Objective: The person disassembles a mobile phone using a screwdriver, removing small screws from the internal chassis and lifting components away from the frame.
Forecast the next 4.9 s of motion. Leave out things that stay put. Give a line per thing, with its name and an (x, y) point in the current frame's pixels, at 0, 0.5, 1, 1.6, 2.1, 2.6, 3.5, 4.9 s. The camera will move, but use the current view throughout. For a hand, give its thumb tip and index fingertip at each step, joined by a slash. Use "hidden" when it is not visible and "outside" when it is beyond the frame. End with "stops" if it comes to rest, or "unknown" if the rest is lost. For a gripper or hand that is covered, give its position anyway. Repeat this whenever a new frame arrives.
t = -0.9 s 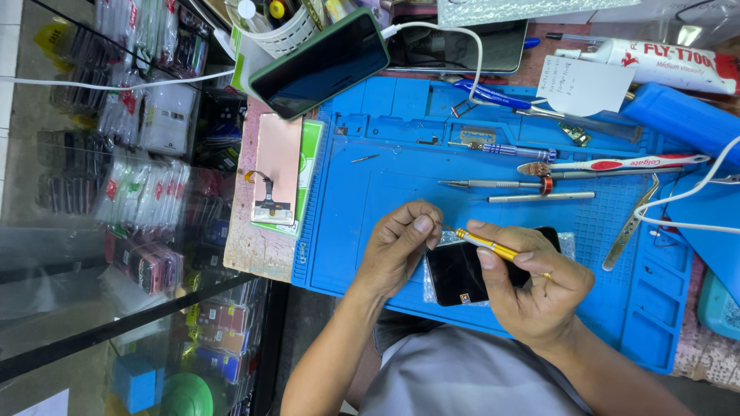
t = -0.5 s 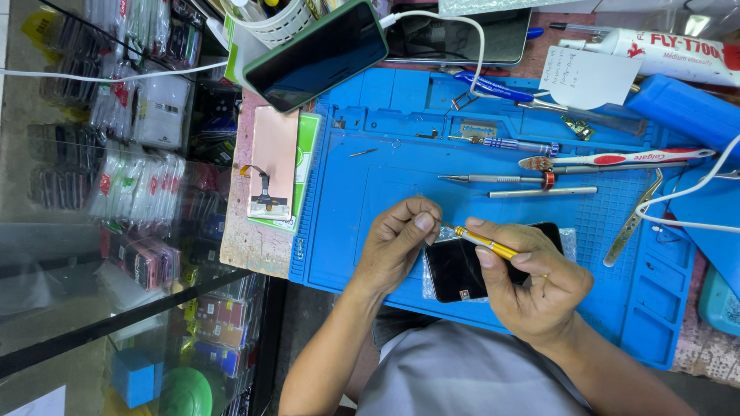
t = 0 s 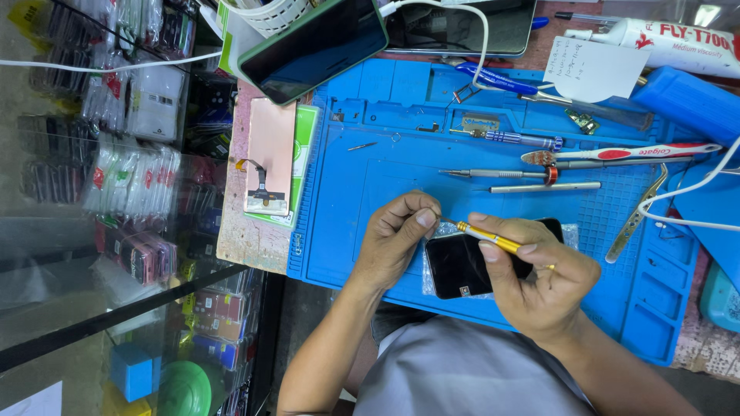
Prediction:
gold precision screwdriver: (498, 240) (502, 239) (502, 237) (499, 240) (502, 239) (501, 235) (503, 237) (437, 139)
left hand: (429, 214)/(436, 215) (411, 216)/(435, 214) (425, 215)/(437, 212) (429, 214)/(438, 213) (422, 216)/(436, 212) (428, 213)/(438, 209) (414, 207)/(436, 204) (284, 214)/(336, 161)
right hand: (487, 244)/(524, 243) (492, 244)/(535, 239) (492, 241)/(535, 238) (488, 243)/(530, 241) (491, 242)/(535, 239) (489, 239)/(529, 235) (493, 240)/(541, 238) (430, 144)/(452, 125)

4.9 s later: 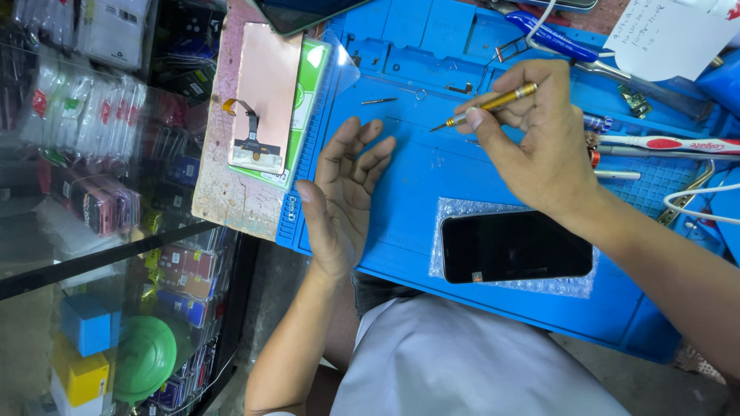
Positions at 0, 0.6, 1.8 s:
left hand: (297, 186)/(355, 121) (342, 171)/(359, 124) (370, 171)/(366, 128)

